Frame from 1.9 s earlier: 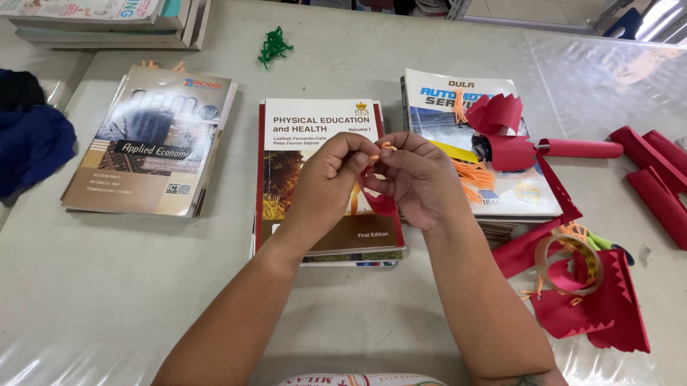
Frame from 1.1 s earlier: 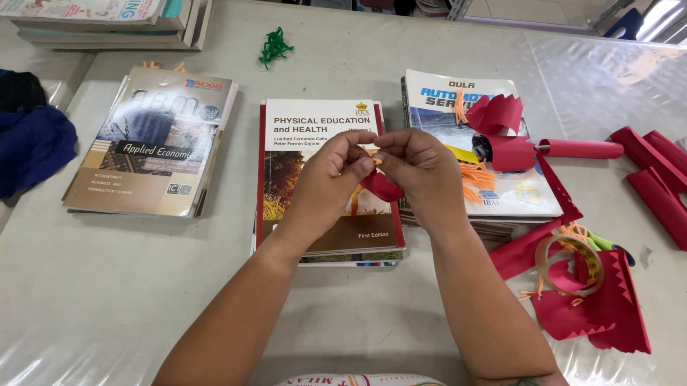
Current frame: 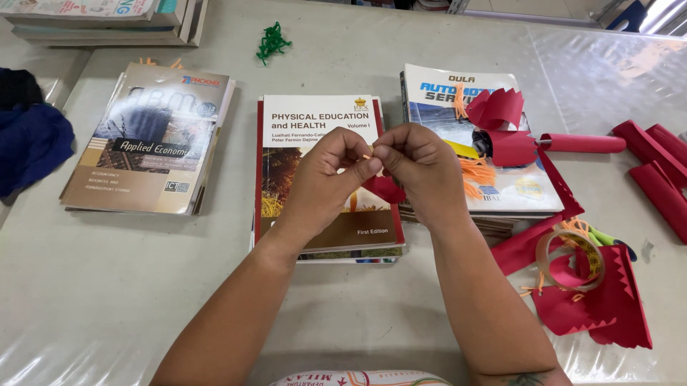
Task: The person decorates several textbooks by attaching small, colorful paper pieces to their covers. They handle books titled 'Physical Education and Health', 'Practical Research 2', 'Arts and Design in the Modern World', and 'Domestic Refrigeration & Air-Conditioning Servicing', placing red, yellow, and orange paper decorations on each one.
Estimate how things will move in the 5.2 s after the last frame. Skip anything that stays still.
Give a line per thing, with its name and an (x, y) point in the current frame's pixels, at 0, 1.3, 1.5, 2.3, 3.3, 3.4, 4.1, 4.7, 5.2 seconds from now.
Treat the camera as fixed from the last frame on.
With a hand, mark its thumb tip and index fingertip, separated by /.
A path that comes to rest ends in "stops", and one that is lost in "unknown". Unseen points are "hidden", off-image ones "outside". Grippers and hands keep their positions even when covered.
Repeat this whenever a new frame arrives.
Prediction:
red paper bookmark: (384, 188) (366, 174) (364, 176) (368, 182) (371, 183) (371, 184) (378, 162) (377, 161) (373, 149)
orange yarn strand: (367, 158) (358, 150) (364, 156) (361, 151) (359, 153) (360, 153) (371, 150) (376, 146) (376, 142)
left hand: (378, 163)/(369, 159) (363, 154)/(354, 153) (363, 157)/(359, 155) (350, 147)/(344, 144) (352, 147)/(344, 145) (353, 146)/(345, 145) (359, 148)/(351, 145) (357, 146)/(357, 138) (384, 167)/(365, 146)
right hand: (379, 149)/(380, 146) (376, 159)/(369, 146) (379, 158)/(375, 154) (370, 163)/(367, 148) (368, 166)/(365, 149) (367, 166)/(366, 149) (390, 140)/(394, 141) (405, 128)/(404, 133) (392, 135)/(396, 138)

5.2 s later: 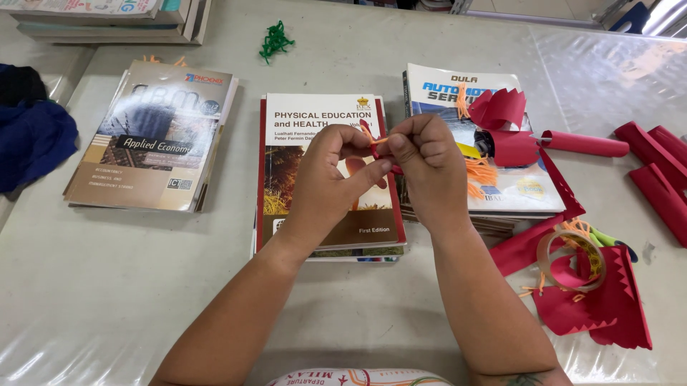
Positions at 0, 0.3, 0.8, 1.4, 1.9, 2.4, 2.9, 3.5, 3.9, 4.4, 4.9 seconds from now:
red paper bookmark: (376, 148) (375, 179) (371, 175) (360, 195) (355, 197) (352, 199) (352, 200) (357, 177) (362, 172) (406, 148) (409, 149)
orange yarn strand: (378, 140) (381, 144) (374, 151) (372, 155) (372, 159) (381, 160) (375, 163) (355, 129) hidden hidden hidden
left hand: (386, 165)/(367, 145) (365, 160)/(370, 149) (355, 156)/(365, 147) (366, 157)/(369, 153) (362, 158)/(368, 154) (370, 161)/(367, 158) (368, 161)/(363, 159) (344, 138)/(337, 133) (350, 148)/(352, 130) (339, 255)/(349, 206) (341, 252)/(336, 226)
right hand: (395, 134)/(398, 137) (393, 135)/(396, 134) (386, 148)/(390, 144) (371, 167)/(364, 138) (382, 163)/(379, 156) (394, 161)/(401, 155) (381, 168)/(381, 156) (364, 176)/(354, 147) (359, 195)/(358, 134) (407, 170)/(414, 110) (409, 172)/(413, 115)

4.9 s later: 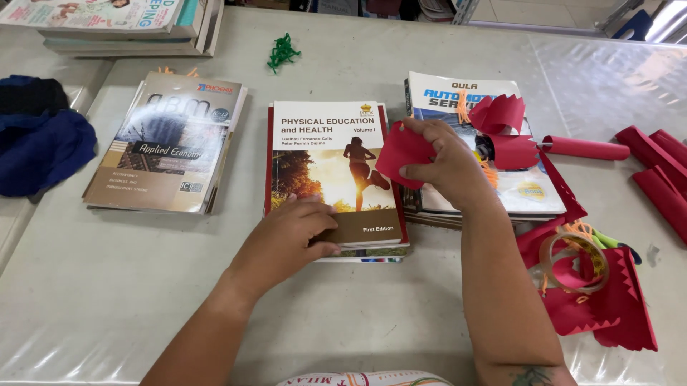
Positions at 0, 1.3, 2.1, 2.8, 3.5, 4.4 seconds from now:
red paper bookmark: (404, 154) (333, 138) hidden hidden (303, 105) (299, 100)
Physical Education and Health textbook: (335, 173) (295, 168) (326, 164) (328, 168) (326, 181) (332, 182)
left hand: (337, 252)/(333, 228) (234, 207)/(238, 175) (280, 217)/(297, 200) (290, 228)/(305, 217) (325, 248)/(306, 239) (337, 269)/(330, 218)
right hand: (403, 176)/(405, 122) (338, 153)/(324, 111) (296, 131)/(282, 118) (320, 114)/(317, 112) (379, 74)/(378, 60) (310, 94)/(301, 95)

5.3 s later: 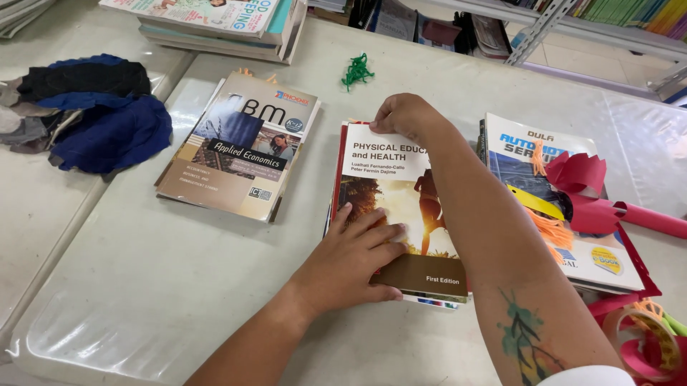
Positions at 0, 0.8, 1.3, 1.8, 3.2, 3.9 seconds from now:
red paper bookmark: (363, 122) hidden hidden hidden (252, 69) (252, 69)
Physical Education and Health textbook: (403, 206) (403, 206) (403, 206) (401, 213) (246, 145) (246, 142)
left hand: (399, 301)/(400, 251) (404, 302)/(400, 248) (403, 282)/(398, 239) (367, 260)/(330, 236) (176, 160)/(172, 153) (280, 148)/(255, 120)
right hand: (372, 130)/(377, 126) (366, 128)/(366, 126) (363, 152)/(384, 110) (420, 250)/(437, 207) (322, 269)/(327, 226) (401, 225)/(402, 193)

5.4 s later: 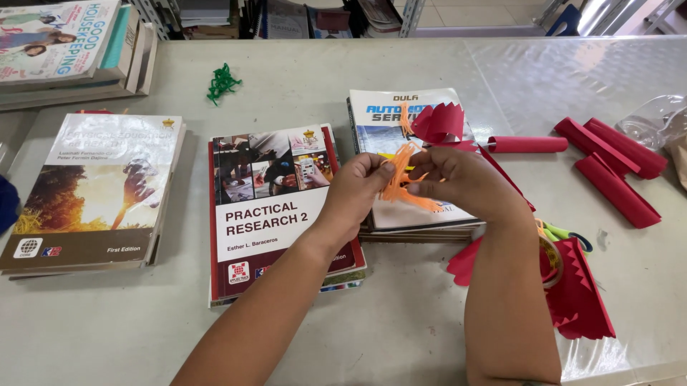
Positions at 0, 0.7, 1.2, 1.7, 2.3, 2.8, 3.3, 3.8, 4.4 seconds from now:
orange yarn strand: hidden hidden hidden (388, 162) (454, 134) (402, 159) (383, 158) (344, 169) (341, 186)
yellow paper bookmark: (386, 158) (386, 158) (386, 158) (386, 158) (386, 158) (386, 158) (386, 158) (386, 158) (402, 159)
left hand: (392, 163)/(395, 169) (398, 173)/(399, 176) (382, 171)/(387, 177) (392, 171)/(393, 183) (386, 184)/(381, 186) (392, 160)/(393, 138) (381, 161)/(390, 159) (332, 146)/(336, 149) (340, 171)/(348, 171)
right hand: (415, 187)/(408, 168) (399, 171)/(398, 167) (424, 178)/(439, 176) (391, 169)/(393, 164) (473, 123)/(471, 123) (413, 155)/(413, 151) (383, 170)/(402, 146) (394, 180)/(403, 164) (409, 166)/(408, 152)

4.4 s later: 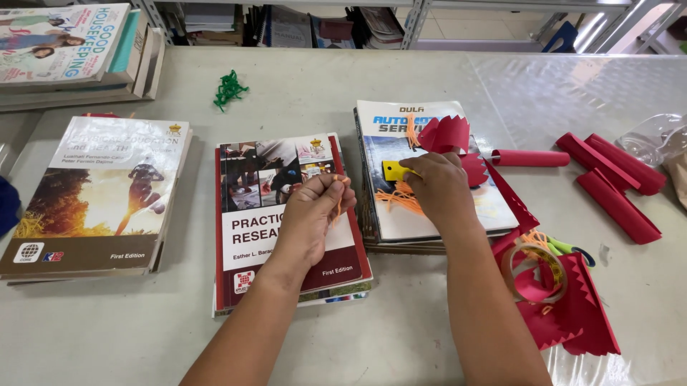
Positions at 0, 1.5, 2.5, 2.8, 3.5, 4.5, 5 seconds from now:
orange yarn strand: (339, 196) (343, 197) (337, 182) (337, 181) (336, 178) (342, 182) (344, 183)
yellow paper bookmark: (399, 170) (374, 162) (328, 200) (329, 198) (322, 204) (312, 211) (324, 207)
left hand: (339, 182)/(346, 181) (344, 184)/(350, 177) (338, 185)/(339, 179) (337, 182)/(336, 177) (333, 178)/(333, 177) (337, 182)/(336, 180) (344, 186)/(343, 181)
right hand: (406, 178)/(405, 164) (387, 170)/(384, 155) (360, 184)/(349, 179) (360, 186)/(347, 178) (349, 191)/(339, 174) (352, 190)/(343, 176) (349, 190)/(346, 174)

